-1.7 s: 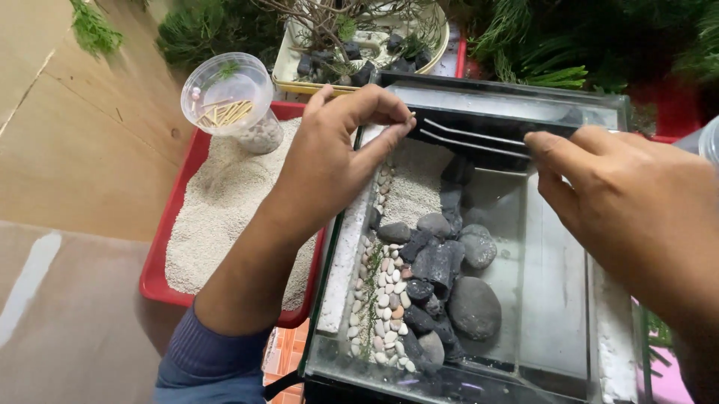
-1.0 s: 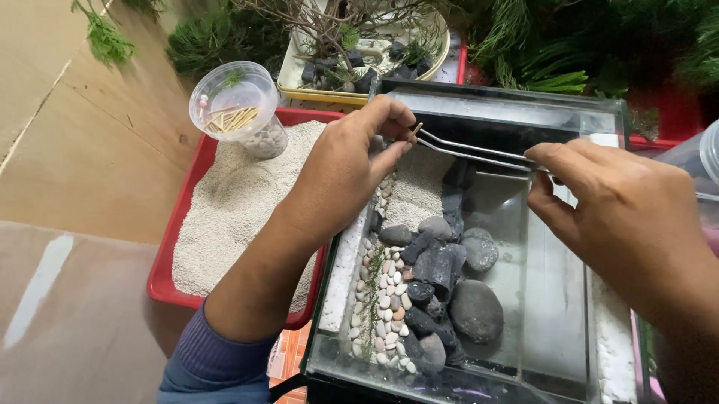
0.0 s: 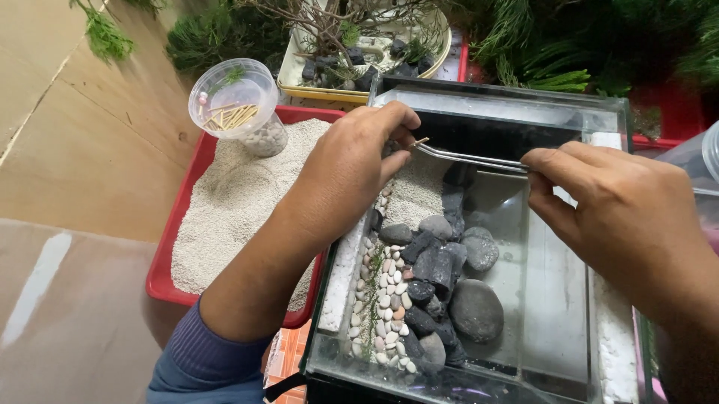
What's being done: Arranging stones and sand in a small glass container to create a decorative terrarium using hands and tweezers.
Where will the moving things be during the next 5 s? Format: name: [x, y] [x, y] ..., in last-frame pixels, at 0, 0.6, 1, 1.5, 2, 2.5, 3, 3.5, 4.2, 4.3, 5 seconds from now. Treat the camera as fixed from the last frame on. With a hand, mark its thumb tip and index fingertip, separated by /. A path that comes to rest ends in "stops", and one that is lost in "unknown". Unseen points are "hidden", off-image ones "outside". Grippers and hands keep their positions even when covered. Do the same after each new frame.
long metal tweezers: [488, 162] [482, 161] [461, 153] [462, 154] [461, 154] [459, 154] [456, 155] [454, 156] stops
left hand: [410, 158]/[414, 133] [388, 140]/[420, 128] [398, 144]/[408, 155] [406, 141]/[405, 157] [406, 141]/[409, 151] [413, 143]/[410, 154] [411, 143]/[405, 160] [411, 147]/[406, 161] [408, 149]/[404, 160] [407, 148]/[403, 162] [402, 149]/[397, 167]
right hand: [535, 176]/[532, 173] [527, 168]/[542, 183] [504, 159]/[512, 169] [499, 168]/[508, 168] [497, 166]/[508, 169] [503, 158]/[507, 170] [508, 159]/[505, 171] [504, 158]/[502, 169] [509, 162]/[498, 170] [505, 161]/[497, 171] [505, 164]/[492, 171]

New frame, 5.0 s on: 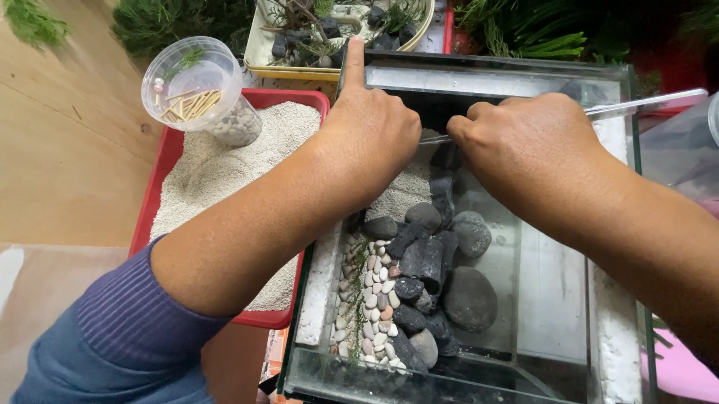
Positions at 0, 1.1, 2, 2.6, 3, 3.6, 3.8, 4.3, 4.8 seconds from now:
long metal tweezers: [438, 139] [458, 125] [464, 118] stops
left hand: [387, 132]/[382, 151] [383, 139]/[384, 145] [381, 140]/[382, 139] [375, 127]/[377, 146] [376, 144]/[381, 141] [384, 143]/[387, 141] [386, 145]/[388, 141] [384, 128]/[380, 147] [288, 41]/[311, 14]
right hand: [499, 143]/[485, 151] [510, 138]/[513, 147] [503, 124]/[519, 138] [501, 126]/[522, 142] [504, 127]/[523, 140] [507, 127]/[521, 139] [505, 123]/[525, 141] [503, 124]/[522, 140] [503, 123]/[529, 139]

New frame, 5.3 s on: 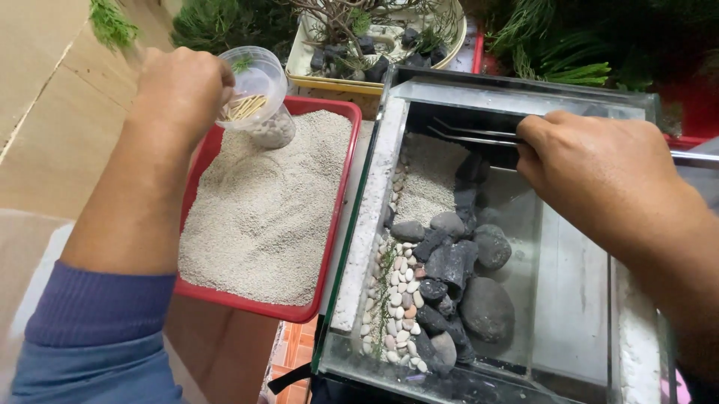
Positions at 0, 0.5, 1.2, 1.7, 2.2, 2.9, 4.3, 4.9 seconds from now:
long metal tweezers: [494, 137] [495, 137] [490, 133] [550, 151] [529, 158] [521, 163] [524, 144] [472, 139]
small wooden stick: hidden hidden hidden [453, 123] [454, 129] [448, 138] [448, 131] hidden
left hand: [231, 90]/[231, 95] [223, 83]/[221, 97] [360, 90]/[361, 80] [450, 140]/[448, 131] [453, 152]/[452, 124] [440, 148]/[447, 122] [431, 148]/[446, 113] [421, 129]/[423, 136]
right hand: [526, 148]/[550, 162] [528, 145]/[552, 161] [528, 143]/[551, 161] [614, 170]/[599, 147] [578, 177]/[566, 154] [574, 184]/[560, 167] [580, 152]/[577, 160] [520, 147]/[518, 160]

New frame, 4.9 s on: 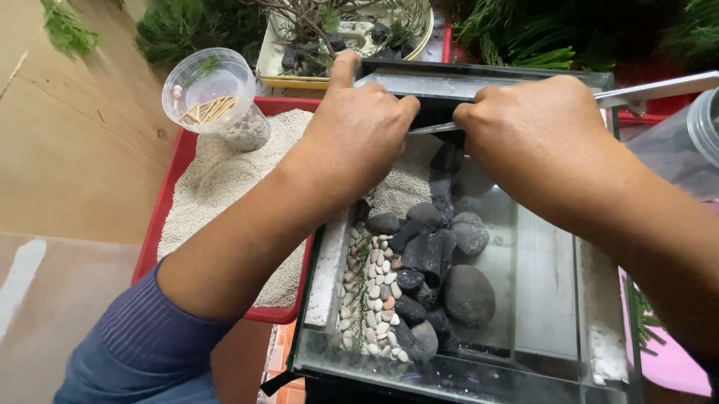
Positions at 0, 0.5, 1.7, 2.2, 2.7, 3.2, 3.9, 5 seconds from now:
left hand: [391, 120]/[394, 128] [396, 126]/[395, 134] [399, 130]/[392, 139] [396, 131]/[387, 144] [393, 133]/[387, 145] [390, 134]/[386, 147] [389, 133]/[387, 144] [381, 140]/[382, 147]
right hand: [489, 133]/[488, 146] [498, 136]/[498, 146] [494, 134]/[485, 146] [490, 135]/[480, 144] [490, 136]/[478, 145] stops

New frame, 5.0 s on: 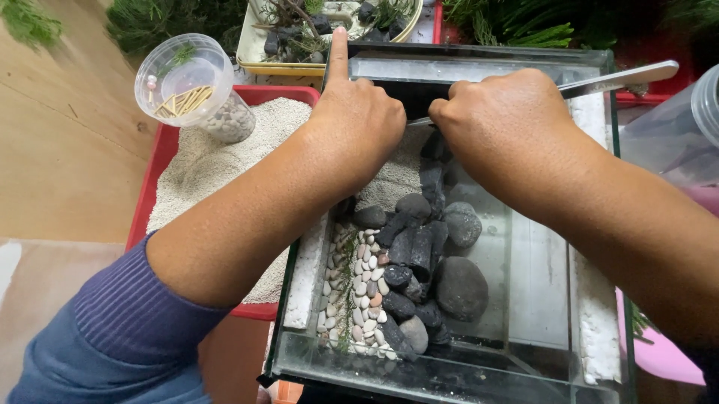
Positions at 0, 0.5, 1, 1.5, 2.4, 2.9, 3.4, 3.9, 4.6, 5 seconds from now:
long metal tweezers: [422, 121] [439, 110] [442, 109] [441, 110] [443, 107] [444, 109] [442, 110] [444, 109] [448, 109] [450, 108]
left hand: [368, 130]/[369, 137] [370, 127]/[375, 133] [364, 141]/[373, 132] [368, 133]/[373, 132] [366, 132]/[375, 129] [359, 139]/[368, 135] [365, 137]/[370, 132] [366, 134]/[372, 131] [380, 119]/[379, 132] [323, 88]/[367, 77]
right hand: [482, 127]/[464, 133] [502, 122]/[492, 131] [502, 118]/[495, 131] [502, 118]/[496, 130] [503, 119]/[497, 128] [504, 120]/[498, 130] [504, 118]/[498, 130] [501, 117]/[497, 127] [501, 119]/[502, 130] [497, 114]/[508, 130]

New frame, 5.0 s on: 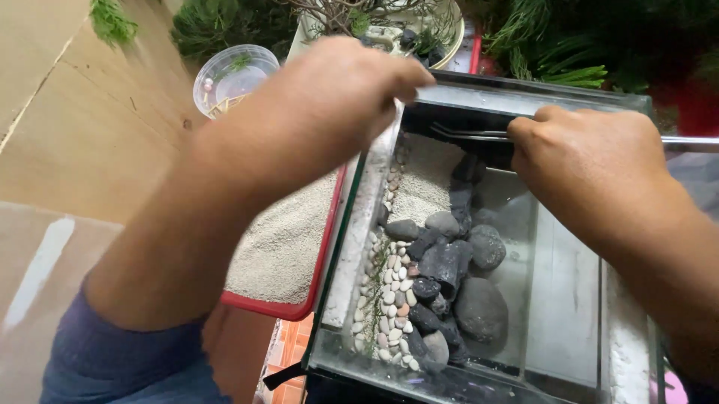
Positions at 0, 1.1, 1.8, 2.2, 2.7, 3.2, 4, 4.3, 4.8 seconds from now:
small wooden stick: hidden hidden hidden hidden hidden hidden hidden [234, 60] [342, 96]
left hand: [376, 108]/[417, 102] [184, 86]/[204, 90] [193, 95]/[219, 86] [192, 95]/[200, 98] [196, 103]/[206, 99] [193, 102]/[206, 101] [195, 69]/[193, 69] [217, 64]/[214, 71] [325, 109]/[328, 112]
right hand: [532, 146]/[541, 162] [531, 142]/[545, 168] [527, 146]/[542, 166] [526, 148]/[543, 167] [526, 145]/[543, 167] [525, 145]/[544, 164] [528, 142]/[545, 166] [526, 140]/[541, 158] [513, 154]/[497, 135]

